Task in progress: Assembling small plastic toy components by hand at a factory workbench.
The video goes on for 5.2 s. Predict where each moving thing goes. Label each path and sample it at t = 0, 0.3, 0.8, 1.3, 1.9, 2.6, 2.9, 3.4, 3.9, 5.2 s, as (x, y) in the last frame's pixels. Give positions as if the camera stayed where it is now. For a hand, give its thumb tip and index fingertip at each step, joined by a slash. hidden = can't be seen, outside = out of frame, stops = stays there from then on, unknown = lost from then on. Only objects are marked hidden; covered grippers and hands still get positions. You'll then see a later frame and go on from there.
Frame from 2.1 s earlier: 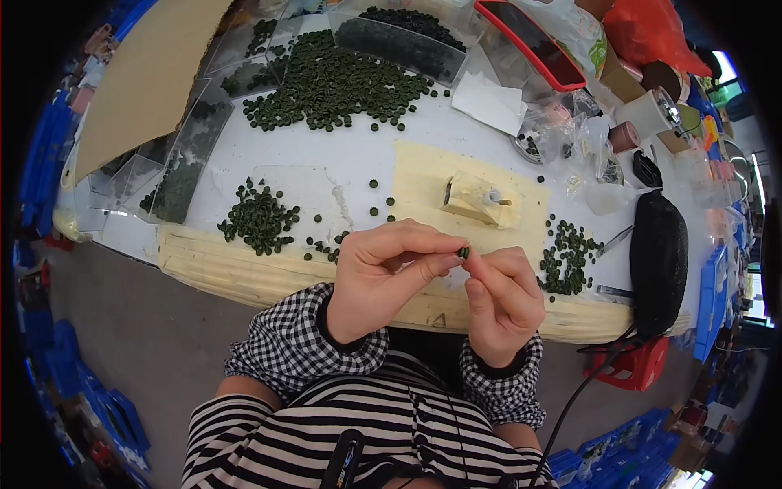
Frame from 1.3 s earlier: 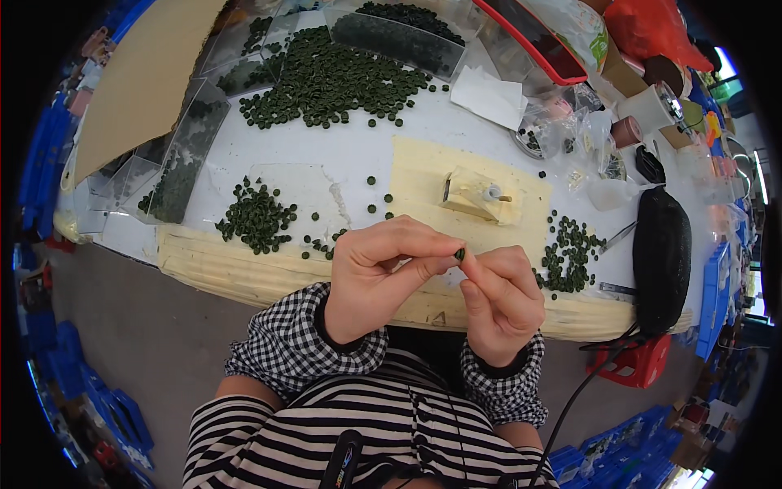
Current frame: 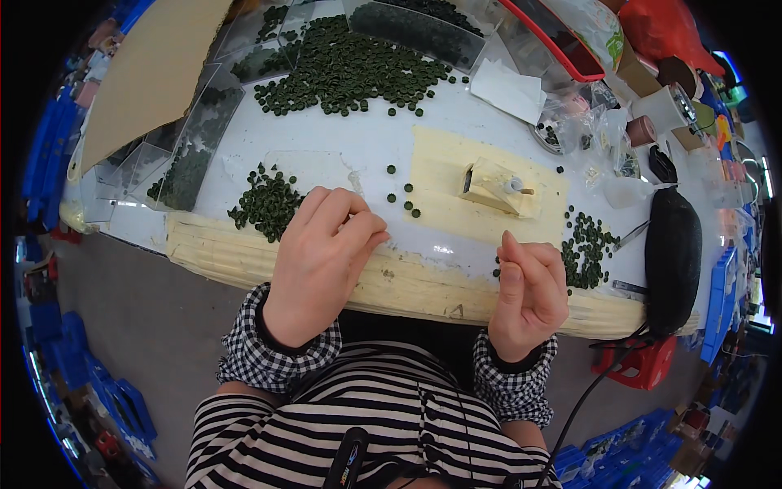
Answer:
needle glue applicator: (523, 191) (523, 191) (523, 191) (523, 191) (523, 226) (515, 214) (542, 182) (525, 182) stops
small green plastic cone: hidden hidden (433, 216) (459, 199) (468, 222) (470, 225) (475, 224) (468, 216) (470, 224) (470, 228)
small green plastic disc: hidden hidden hidden hidden hidden hidden hidden (498, 259) (496, 240) (473, 229)
left hand: (375, 236)/(376, 225) (407, 229)/(408, 225) (410, 200)/(436, 205) (438, 196)/(468, 190) (450, 208)/(476, 223) (451, 211)/(473, 228) (456, 216)/(476, 219) (448, 215)/(469, 205) (452, 224)/(468, 213) (450, 224)/(459, 232)
right hand: (499, 260)/(505, 235) (495, 257)/(502, 234) (447, 270)/(447, 257) (540, 207)/(549, 192) (544, 221)/(545, 209) (554, 206)/(538, 201) (554, 179)/(563, 182) (511, 264)/(519, 256) (494, 251)/(506, 247) (468, 251)/(480, 228)

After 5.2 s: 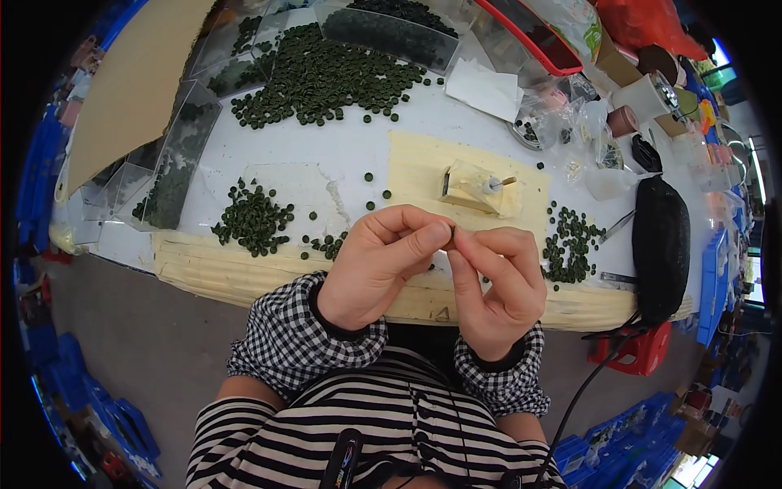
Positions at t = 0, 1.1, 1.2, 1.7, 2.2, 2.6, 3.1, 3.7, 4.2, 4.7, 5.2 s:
small green plastic cone: (450, 231) (458, 238) (459, 238) (461, 239) (461, 241) (461, 234) (461, 237) (462, 236) (423, 234) (425, 244) hidden
small green plastic disc: (453, 232) (463, 238) (462, 238) (465, 239) (464, 241) (465, 234) (465, 237) (466, 236) (423, 235) (425, 245) hidden
small green plastic cone: hidden hidden hidden hidden hidden hidden hidden hidden hidden (358, 204) (437, 198)
left hand: (429, 228)/(439, 236) (448, 249)/(455, 229) (447, 251)/(456, 231) (447, 251)/(454, 228) (445, 253)/(457, 232) (447, 247)/(455, 227) (446, 249)/(457, 231) (448, 245)/(458, 228) (410, 236)/(422, 219) (356, 196)/(372, 164) (417, 200)/(449, 181)
right hand: (450, 254)/(460, 232) (456, 264)/(462, 235) (458, 264)/(465, 238) (460, 266)/(467, 237) (459, 267)/(465, 238) (461, 262)/(468, 233) (461, 264)/(466, 234) (464, 264)/(469, 235) (485, 248)/(489, 225) (511, 232)/(519, 210) (510, 189)/(516, 173)

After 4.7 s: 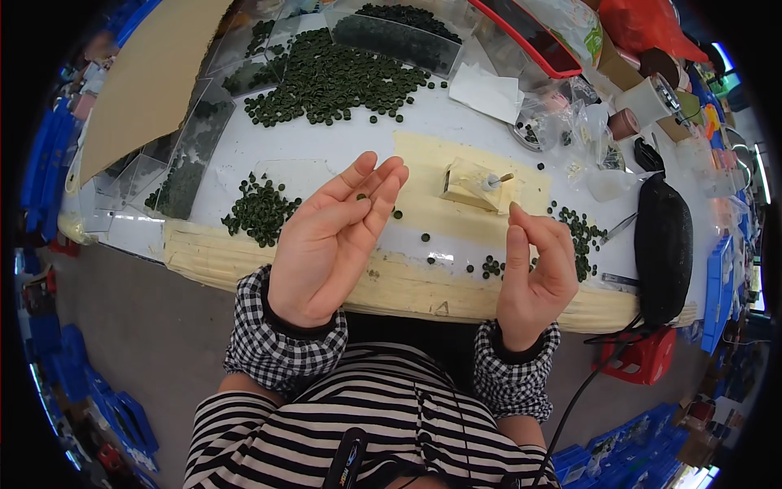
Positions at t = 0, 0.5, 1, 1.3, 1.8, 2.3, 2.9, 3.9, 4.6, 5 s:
needle glue applicator: (502, 178) (503, 179) (508, 206) (499, 204) (488, 202) (500, 197) (500, 175) stops
small green plastic cone: (362, 198) (437, 193) (443, 204) (442, 205) (449, 210) (448, 209) (441, 200) (459, 227) stops
left hand: (360, 189)/(376, 161) (418, 194)/(450, 178) (424, 206)/(449, 196) (425, 203)/(443, 191) (430, 208)/(453, 195) (429, 208)/(451, 194) (423, 202)/(442, 187) (446, 235)/(456, 214) (449, 244)/(458, 221) (447, 242)/(463, 223)
right hand: (509, 228)/(517, 206) (509, 187)/(515, 171) (529, 209)/(535, 195) (524, 202)/(521, 193) (513, 200)/(508, 192) (524, 195)/(523, 189) (502, 244)/(510, 229) (477, 238)/(481, 218) (468, 242)/(473, 224) (468, 253)/(471, 229)

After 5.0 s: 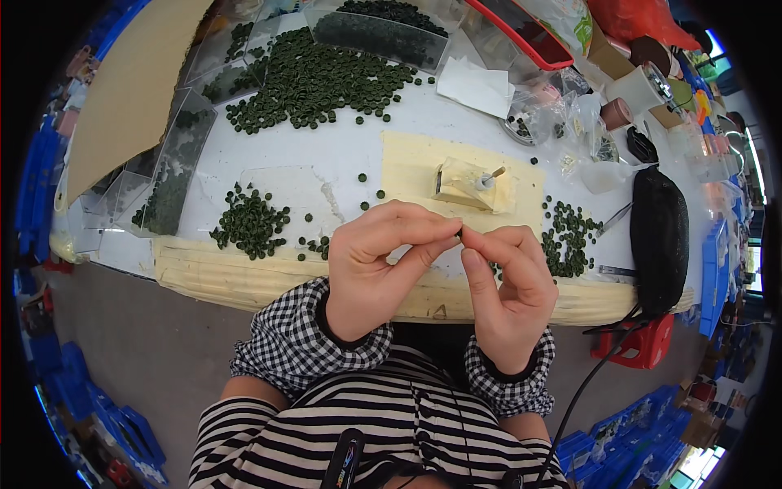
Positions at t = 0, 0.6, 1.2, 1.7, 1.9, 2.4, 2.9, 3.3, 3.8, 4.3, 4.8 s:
small green plastic cone: (458, 233) (459, 236) (461, 241) (460, 242) (461, 241) (460, 241) (460, 241) (458, 233) (386, 234) stops
small green plastic disc: (462, 233) (463, 236) (464, 241) (464, 242) (464, 241) (463, 241) (463, 241) (463, 233) (386, 236) stops
left hand: (441, 245)/(457, 226) (443, 250)/(452, 226) (444, 253)/(455, 234) (444, 254)/(457, 236) (444, 253)/(457, 235) (446, 253)/(456, 235) (445, 251)/(455, 235) (442, 245)/(452, 227) (373, 233)/(384, 221) (335, 254)/(344, 234) (298, 207)/(309, 197)

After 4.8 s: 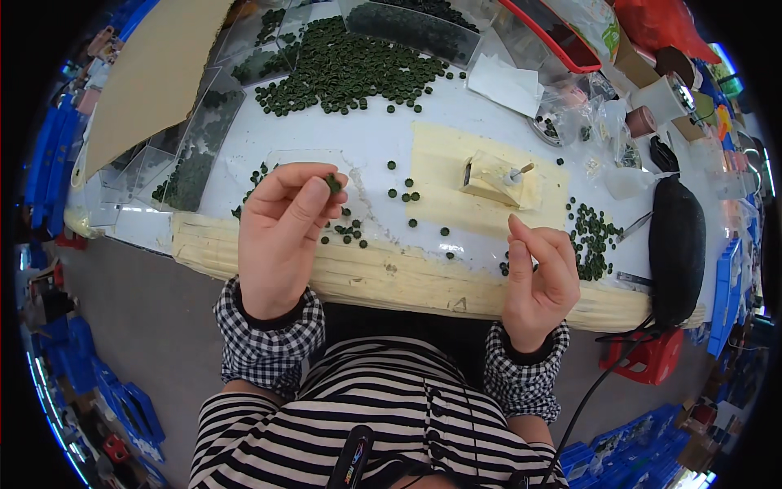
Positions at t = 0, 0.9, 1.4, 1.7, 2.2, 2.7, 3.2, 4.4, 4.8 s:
needle glue applicator: (523, 170) (568, 193) (517, 205) (512, 203) (543, 171) (522, 168) stops
small green plastic cone: (332, 185) (464, 200) (476, 216) (475, 217) (475, 215) (472, 206) (480, 213) stops
small green plastic disc: hidden hidden hidden hidden hidden (513, 256) (520, 235) (491, 216) (487, 217)
left hand: (328, 188)/(340, 179) (444, 196)/(468, 184) (455, 204)/(477, 211) (455, 202)/(477, 211) (456, 202)/(476, 206) (454, 207)/(473, 191) (463, 216)/(477, 202) (471, 228)/(478, 207) (470, 229)/(475, 208)
right hand: (511, 241)/(517, 217) (572, 198)/(582, 186) (535, 199)/(529, 189) (527, 199)/(523, 188) (552, 171)/(557, 168) (524, 257)/(531, 251) (522, 242)/(527, 241) (490, 226)/(497, 215) (487, 231)/(497, 216)

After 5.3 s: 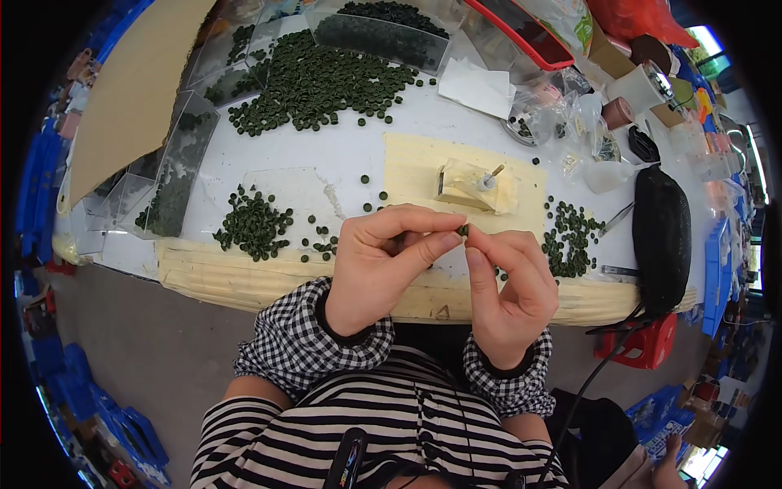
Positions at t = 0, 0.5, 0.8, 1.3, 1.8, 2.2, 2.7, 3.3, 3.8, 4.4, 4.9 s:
small green plastic cone: (462, 230) (460, 233) (463, 238) (465, 239) (466, 245) stops
small green plastic disc: (466, 230) (463, 233) (466, 238) (469, 239) (470, 245) stops
left hand: (448, 244)/(456, 221) (450, 245)/(456, 225) (450, 250)/(459, 229) (452, 250)/(459, 230) (452, 255)/(460, 238) (446, 256)/(454, 243) (446, 257)/(455, 241) (452, 253)/(460, 236) stops
right hand: (466, 250)/(475, 230) (462, 261)/(468, 233) (461, 265)/(467, 238) (464, 264)/(472, 237) (460, 266)/(470, 243) (460, 269)/(467, 249) stops

